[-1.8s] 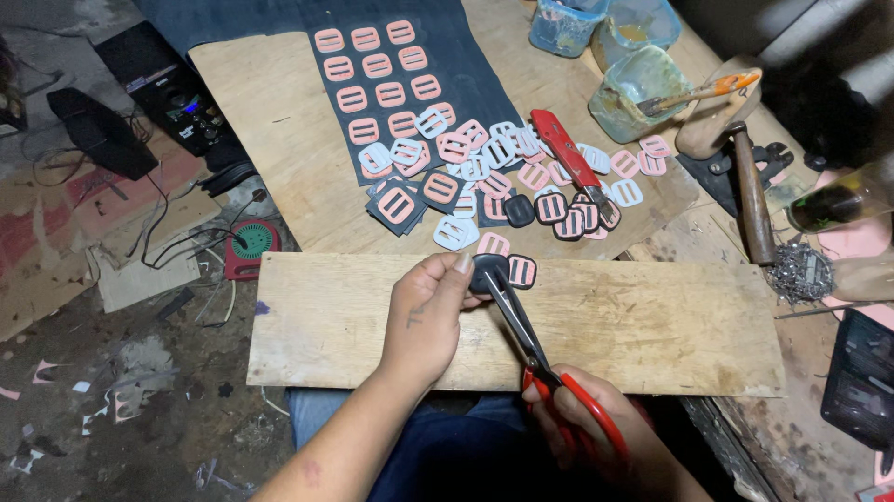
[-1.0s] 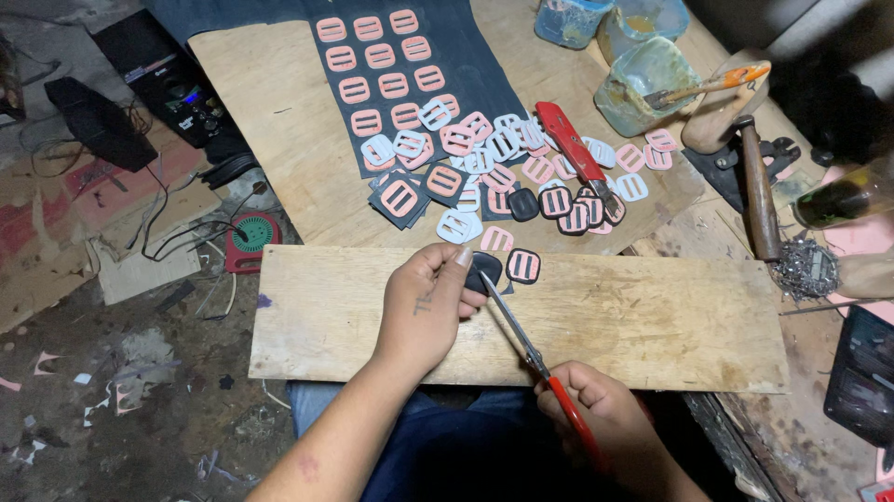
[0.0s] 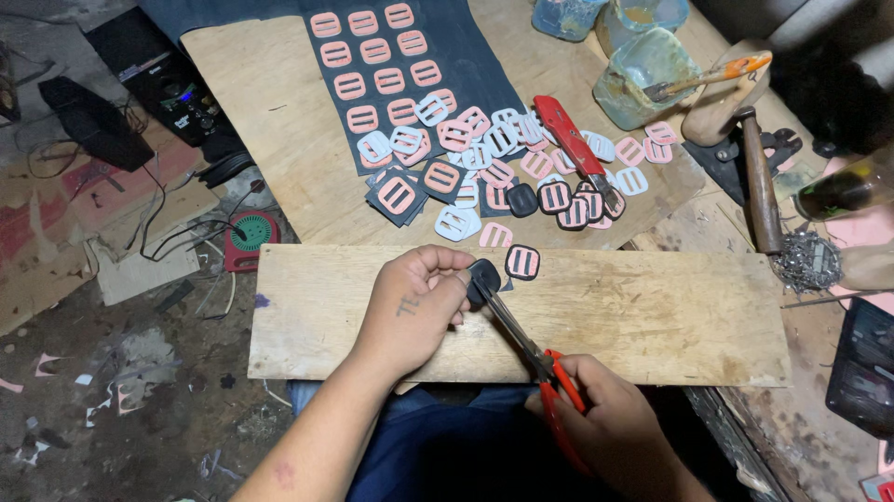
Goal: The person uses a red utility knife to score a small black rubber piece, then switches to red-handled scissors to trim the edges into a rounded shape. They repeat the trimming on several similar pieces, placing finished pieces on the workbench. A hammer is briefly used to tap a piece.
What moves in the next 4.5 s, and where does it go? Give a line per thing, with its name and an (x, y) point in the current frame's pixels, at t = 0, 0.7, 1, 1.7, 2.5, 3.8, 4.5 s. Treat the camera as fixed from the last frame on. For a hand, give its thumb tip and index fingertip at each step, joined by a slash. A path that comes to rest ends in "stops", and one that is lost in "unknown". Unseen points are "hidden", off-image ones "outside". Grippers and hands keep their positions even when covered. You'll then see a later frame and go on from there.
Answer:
red-handled scissors: (541, 364) (546, 358) (559, 356) (556, 363) (549, 366) (545, 369) (539, 366)
black rubber-backed pink buckle: (482, 280) (483, 282) (463, 246) (490, 263) (493, 275) (487, 276) (488, 281)
left hand: (467, 275)/(473, 270) (463, 275)/(472, 269) (457, 247)/(452, 233) (479, 262)/(482, 245) (478, 263)/(493, 255) (469, 251)/(483, 264) (477, 257)/(487, 281)
right hand: (541, 392)/(548, 375) (541, 396)/(556, 373) (552, 392)/(566, 371) (572, 384)/(542, 385) (554, 389)/(538, 389) (558, 393)/(537, 393) (547, 400)/(541, 395)

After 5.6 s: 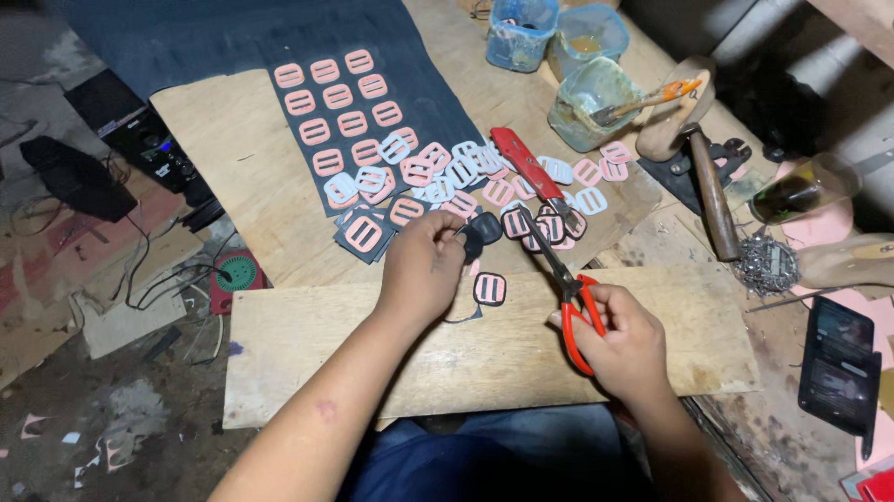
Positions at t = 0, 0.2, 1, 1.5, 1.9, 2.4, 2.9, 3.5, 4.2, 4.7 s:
red-handled scissors: (567, 284) (571, 284) (575, 303) (522, 373) (528, 376) (524, 373) (527, 378) stops
black rubber-backed pink buckle: (489, 289) (489, 289) (464, 280) (465, 288) (465, 289) (463, 295) (460, 283) (461, 295) (462, 302) (456, 281)
left hand: (459, 234)/(457, 220) (476, 233)/(475, 224) (466, 291)/(461, 259) (451, 280)/(452, 268) (447, 281)/(450, 266) (451, 284)/(454, 272) (458, 294)/(462, 274) (441, 280)/(458, 289) (441, 282)/(460, 305) (448, 291)/(448, 272)
right hand: (560, 318)/(585, 294) (563, 318)/(582, 295) (567, 343)/(570, 317) (541, 397)/(513, 394) (554, 394)/(519, 403) (530, 402)/(524, 400) (540, 400)/(517, 404) (554, 395)/(526, 416) (536, 412)/(533, 409) (540, 409)/(520, 407)

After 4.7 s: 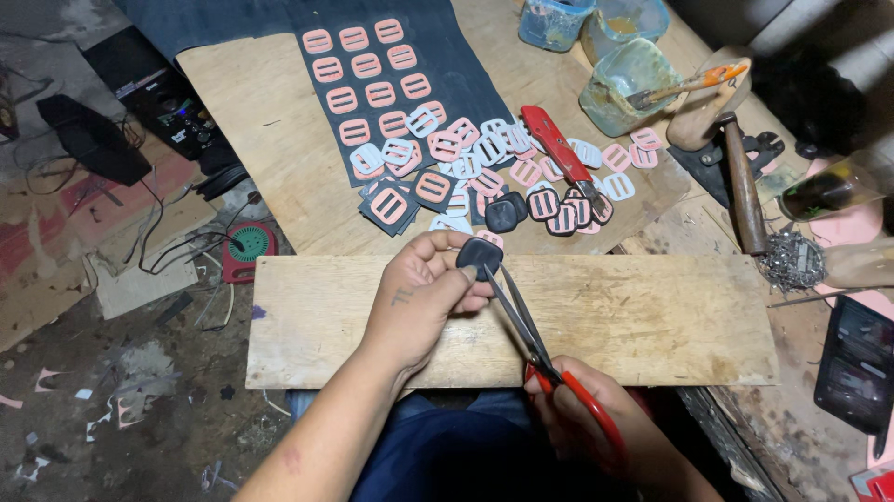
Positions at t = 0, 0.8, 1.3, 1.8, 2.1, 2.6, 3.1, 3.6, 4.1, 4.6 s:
red-handled scissors: (542, 364) (539, 367) (539, 360) (539, 366) (538, 367) (534, 364) (578, 329) (655, 279) (640, 283) (552, 342)
black rubber-backed pink buckle: (479, 258) (484, 277) (476, 264) (485, 273) (480, 277) (480, 281) (474, 260) (477, 246) (480, 230) (483, 215)
black rubber-backed pink buckle: (542, 204) (542, 204) (542, 204) (542, 204) (542, 204) (542, 204) (542, 204) (544, 203) (522, 193) (505, 246)
left hand: (469, 269)/(470, 250) (468, 264)/(480, 275) (464, 264)/(468, 267) (465, 263)/(474, 268) (457, 258)/(475, 267) (465, 262)/(474, 283) (465, 259)/(465, 245) (534, 229)/(537, 207) (519, 205)/(519, 182) (490, 240)/(495, 228)
right hand: (552, 391)/(532, 388) (545, 392)/(531, 391) (544, 392)/(534, 391) (554, 386)/(528, 393) (564, 384)/(530, 398) (542, 398)/(536, 395) (579, 369)/(584, 350) (652, 301)/(634, 298) (633, 307)/(620, 302) (572, 366)/(537, 364)

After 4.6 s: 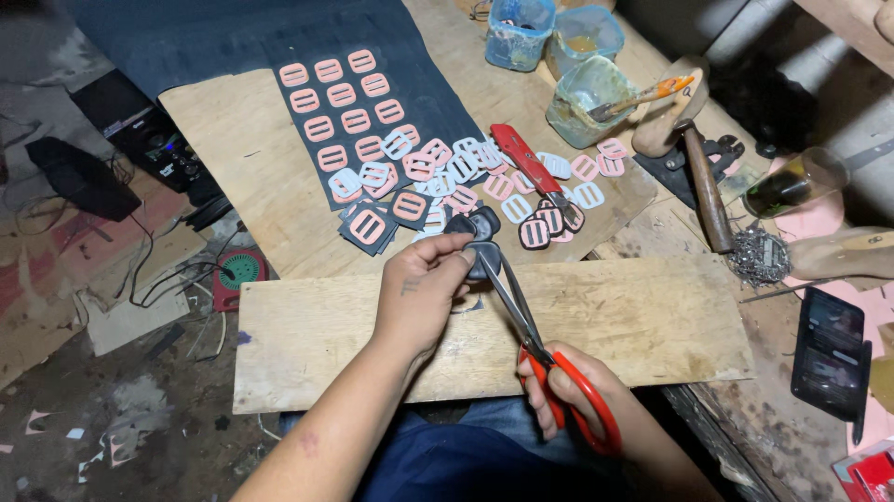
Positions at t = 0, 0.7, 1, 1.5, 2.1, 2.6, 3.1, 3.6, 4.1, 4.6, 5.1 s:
red-handled scissors: (536, 350) (532, 350) (532, 353) (530, 360) (533, 365) (530, 367) (530, 367) (530, 371) (534, 361) stops
black rubber-backed pink buckle: (482, 259) (472, 270) (471, 273) (468, 263) (471, 276) (470, 283) (469, 287) (460, 283) (456, 280) (457, 273) (466, 288)
left hand: (469, 254)/(474, 242) (457, 259)/(471, 254) (455, 262)/(473, 257) (462, 277)/(467, 254) (453, 261)/(467, 274) (453, 268)/(469, 289) (455, 272)/(468, 292) (456, 282)/(462, 261) (455, 287)/(457, 269) (447, 284)/(452, 265) (452, 290)/(465, 273)
right hand: (556, 372)/(524, 372) (543, 373)/(529, 378) (538, 379)/(532, 379) (538, 391)/(527, 390) (560, 378)/(523, 398) (540, 395)/(528, 398) (540, 397)/(531, 403) (532, 409)/(544, 393) (530, 399)/(539, 383) (523, 392)/(541, 371) (524, 391)/(531, 376)

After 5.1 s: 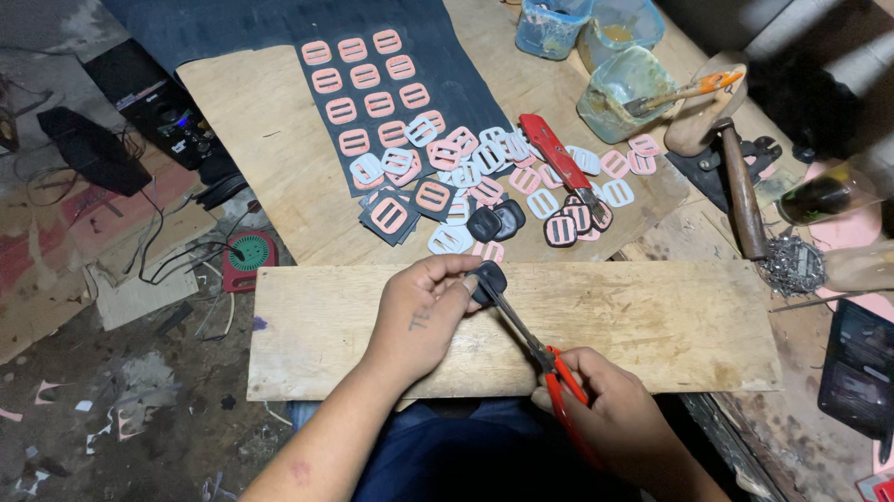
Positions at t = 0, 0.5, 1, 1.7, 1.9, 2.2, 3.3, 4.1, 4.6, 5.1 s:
black rubber-backed pink buckle: (487, 283) (486, 282) (464, 260) (482, 280) (485, 277) (485, 274) (486, 281) (484, 287) (485, 292) (480, 280)
left hand: (471, 284)/(484, 267) (467, 282)/(479, 268) (460, 271)/(460, 251) (460, 270)/(472, 274) (467, 269)/(473, 279) (465, 270)/(473, 281) (468, 276)/(477, 289) (469, 279)/(483, 271) (469, 281)/(485, 281) (467, 279)/(477, 273)
right hand: (539, 390)/(546, 375) (552, 389)/(562, 369) (565, 403)/(563, 387) (559, 403)/(543, 396) (560, 394)/(545, 397) (558, 392)/(543, 398) (537, 396)/(527, 398) (552, 407)/(534, 401) (554, 406)/(542, 403) (552, 401)/(549, 401)

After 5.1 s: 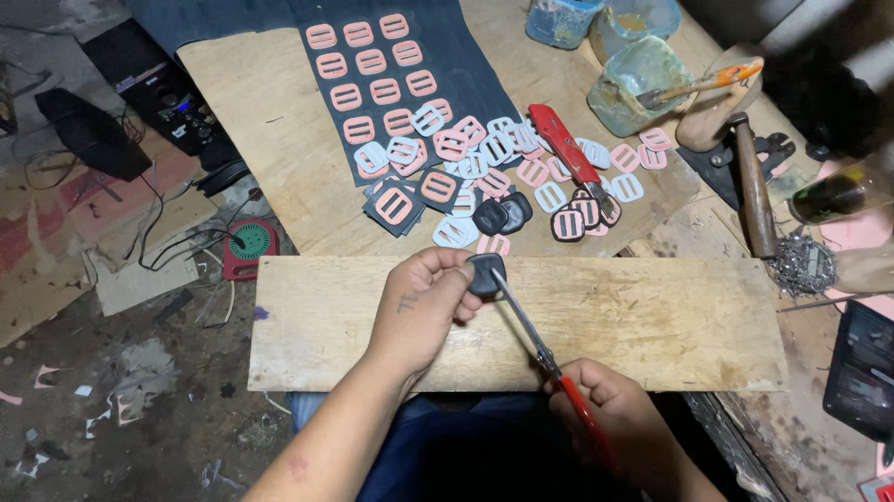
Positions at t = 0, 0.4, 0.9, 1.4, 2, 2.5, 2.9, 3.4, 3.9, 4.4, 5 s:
red-handled scissors: (549, 363) (545, 368) (544, 372) (540, 365) (568, 355) (618, 301) (614, 307) (614, 302) (558, 358) (553, 359) (546, 357)
black rubber-backed pink buckle: (485, 273) (491, 267) (488, 284) (489, 284) (484, 268) hidden hidden hidden (487, 225) stops
black rubber-backed pink buckle: (567, 224) (567, 224) (567, 224) (567, 224) (567, 224) (568, 224) (567, 231) (542, 256) (503, 259) (499, 270) (499, 279)
left hand: (471, 272)/(481, 266) (477, 272)/(482, 264) (471, 267)/(483, 279) (469, 261)/(487, 280) (474, 268)/(477, 255) (549, 238)/(556, 218) (562, 245)/(557, 222) (540, 264)/(543, 247) (495, 255)/(497, 236) (485, 254)/(497, 249) (484, 262)/(499, 263)
right hand: (553, 397)/(550, 396) (554, 395)/(537, 397) (572, 393)/(532, 399) (548, 399)/(541, 400) (573, 391)/(573, 384) (630, 326)/(598, 331) (623, 326)/(591, 332) (624, 320)/(591, 328) (590, 387)/(538, 378) (568, 380)/(543, 387) (552, 391)/(549, 389)

